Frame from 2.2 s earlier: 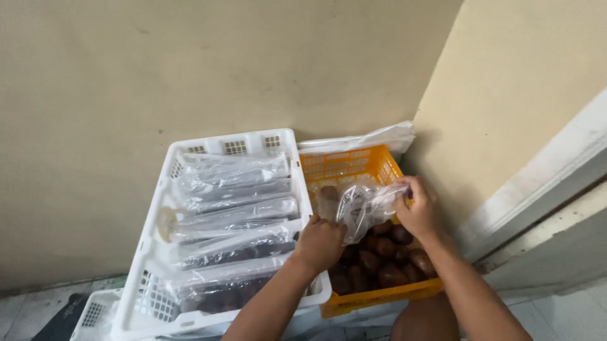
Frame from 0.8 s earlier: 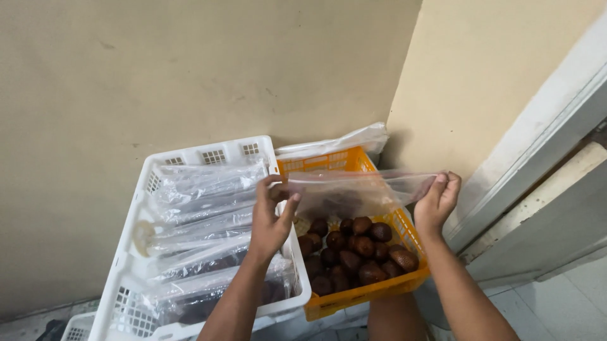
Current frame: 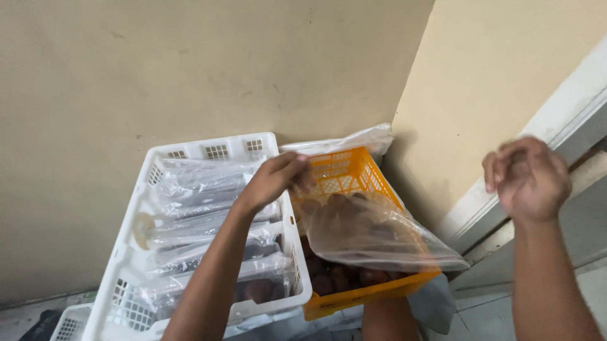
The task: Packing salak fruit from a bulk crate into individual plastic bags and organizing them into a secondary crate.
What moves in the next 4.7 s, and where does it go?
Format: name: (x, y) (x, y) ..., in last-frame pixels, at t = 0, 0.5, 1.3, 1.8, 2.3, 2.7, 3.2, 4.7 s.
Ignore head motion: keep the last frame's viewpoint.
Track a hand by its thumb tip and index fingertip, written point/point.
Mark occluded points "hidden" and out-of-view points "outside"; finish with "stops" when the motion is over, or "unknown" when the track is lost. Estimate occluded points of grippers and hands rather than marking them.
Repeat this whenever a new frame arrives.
clear zip bag filled with salak: (365, 230) (357, 244) (360, 245) (355, 235) (357, 235) (345, 168) (334, 137) (341, 224)
left hand: (305, 156)/(308, 173) (346, 239)/(334, 232) (359, 239)/(343, 229) (377, 271)/(350, 247) (317, 273)/(324, 275) (303, 124)/(302, 128) (293, 95)/(296, 103) (333, 211)/(325, 213)
right hand: (533, 148)/(503, 156) (356, 218)/(361, 218) (351, 218)/(359, 221) (376, 264)/(376, 249) (440, 258)/(407, 256) (410, 123)/(409, 125) (392, 88)/(387, 90) (337, 207)/(350, 207)

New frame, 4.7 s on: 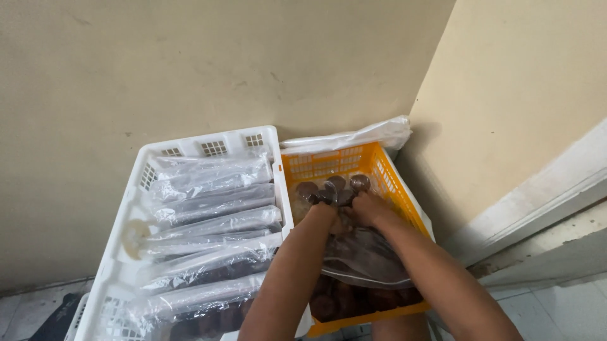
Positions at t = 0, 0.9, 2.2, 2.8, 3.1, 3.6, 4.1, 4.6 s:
clear zip bag filled with salak: (349, 227) (346, 239) (353, 217) (346, 215) (346, 217) (343, 216) (345, 219) (345, 222)
left hand: (340, 214)/(332, 214) (354, 325)/(342, 290) (286, 229)/(292, 213) (283, 225)/(291, 221) (280, 225)/(289, 223) (286, 233)/(289, 226) (321, 253)/(324, 237) (331, 255)/(328, 244)
right hand: (344, 211)/(359, 209) (380, 283)/(373, 246) (425, 224)/(433, 205) (439, 224)/(438, 219) (448, 226)/(440, 224) (433, 228)/(429, 217) (432, 226)/(423, 226) (398, 251)/(396, 235)

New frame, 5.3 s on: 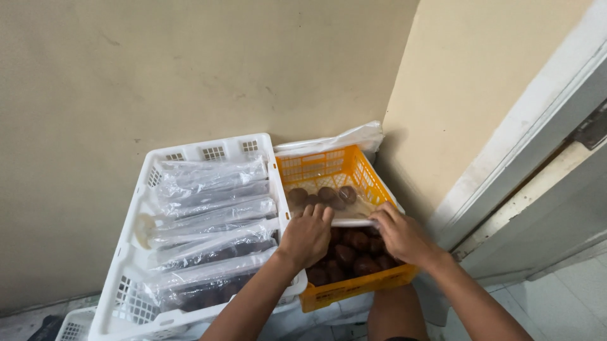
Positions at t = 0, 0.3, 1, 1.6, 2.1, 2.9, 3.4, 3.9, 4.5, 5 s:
clear zip bag filled with salak: (334, 206) (343, 200) (344, 202) (343, 199) (335, 190) (342, 194) (343, 199) (337, 195) (339, 198) (339, 202)
left hand: (323, 231)/(323, 221) (319, 212)/(316, 200) (318, 213)/(321, 199) (326, 212)/(320, 197) (313, 186)/(312, 176) (322, 191)/(326, 179) (329, 206)/(323, 195) (314, 194)/(312, 182) (309, 193)/(305, 189) (325, 198)/(316, 196)
right hand: (376, 224)/(371, 221) (388, 207)/(373, 200) (375, 205)/(367, 202) (364, 203)/(365, 192) (359, 181)/(354, 178) (363, 191)/(359, 181) (365, 193)/(353, 186) (359, 194)/(353, 182) (365, 190)/(355, 182) (355, 193)/(351, 186)

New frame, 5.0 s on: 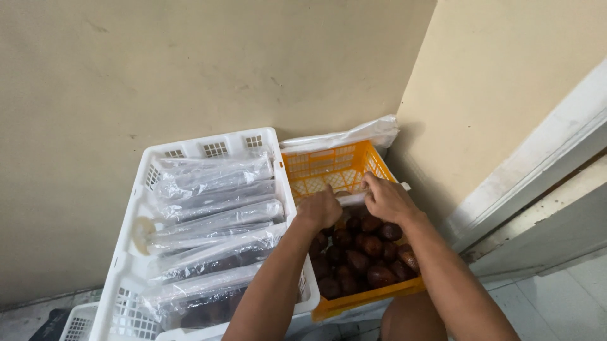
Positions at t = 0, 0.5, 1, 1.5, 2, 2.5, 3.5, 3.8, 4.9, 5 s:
clear zip bag filled with salak: (351, 204) (350, 202) (345, 207) (355, 211) (349, 220) (368, 264) (185, 140) (196, 154) (203, 155) (203, 155)
left hand: (337, 199)/(327, 197) (329, 204)/(328, 189) (331, 207)/(324, 203) (349, 200)/(342, 203) (352, 194)/(348, 205) (371, 207)/(372, 218) (168, 193)/(166, 200) (171, 192)/(168, 200) (206, 203)/(201, 204) (219, 207)/(214, 207)
right hand: (370, 195)/(364, 187) (367, 195)/(360, 191) (365, 208)/(354, 194) (369, 194)/(364, 185) (361, 199)/(357, 195) (372, 217)/(375, 219) (188, 111)/(203, 116) (199, 143)/(208, 144) (368, 178)/(368, 172) (364, 180)/(364, 174)

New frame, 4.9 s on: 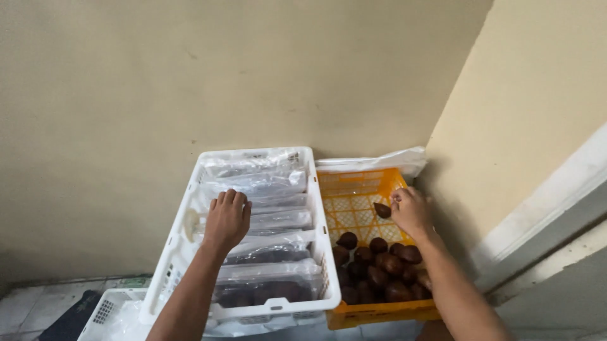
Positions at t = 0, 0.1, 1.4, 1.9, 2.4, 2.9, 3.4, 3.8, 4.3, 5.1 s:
empty clear zip bag: hidden hidden hidden hidden hidden (357, 127) (377, 146) (366, 172) (392, 180) (388, 176)
left hand: (248, 205)/(243, 206) (258, 210)/(254, 209) (363, 229)/(360, 226) (363, 228)/(362, 227) (361, 227)/(361, 227) (371, 194)/(350, 178) (352, 172)/(351, 176) (363, 168)/(358, 174) (366, 187)/(345, 182) (327, 158)/(321, 155)
right hand: (392, 203)/(393, 197) (389, 205)/(389, 199) (381, 169)/(378, 163) (373, 154)/(374, 161) (378, 151)/(378, 151) (396, 99)/(394, 97) (416, 102)/(413, 104) (373, 190)/(370, 172) (442, 160)/(433, 154) (451, 169)/(456, 164)

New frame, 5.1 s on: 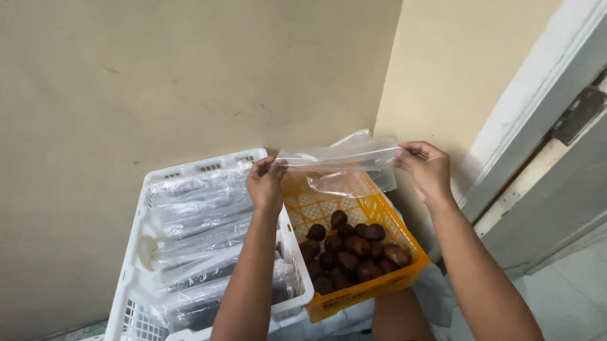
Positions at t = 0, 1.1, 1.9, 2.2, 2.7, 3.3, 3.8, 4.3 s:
empty clear zip bag: (341, 169) (338, 192) (342, 191) (339, 181) (338, 182) (335, 182) (342, 174) (333, 184)
left hand: (280, 160)/(274, 159) (282, 165)/(279, 170) (287, 177)/(286, 164) (283, 164)/(282, 156) (281, 165)/(280, 165) (280, 172)/(272, 162) (279, 167)/(274, 157) (281, 167)/(279, 173)
right hand: (397, 152)/(400, 146) (405, 157)/(405, 166) (404, 168)/(404, 161) (407, 169)/(406, 161) (396, 161)/(398, 156) (400, 181)/(391, 154) (405, 168)/(413, 155) (389, 165)/(388, 169)

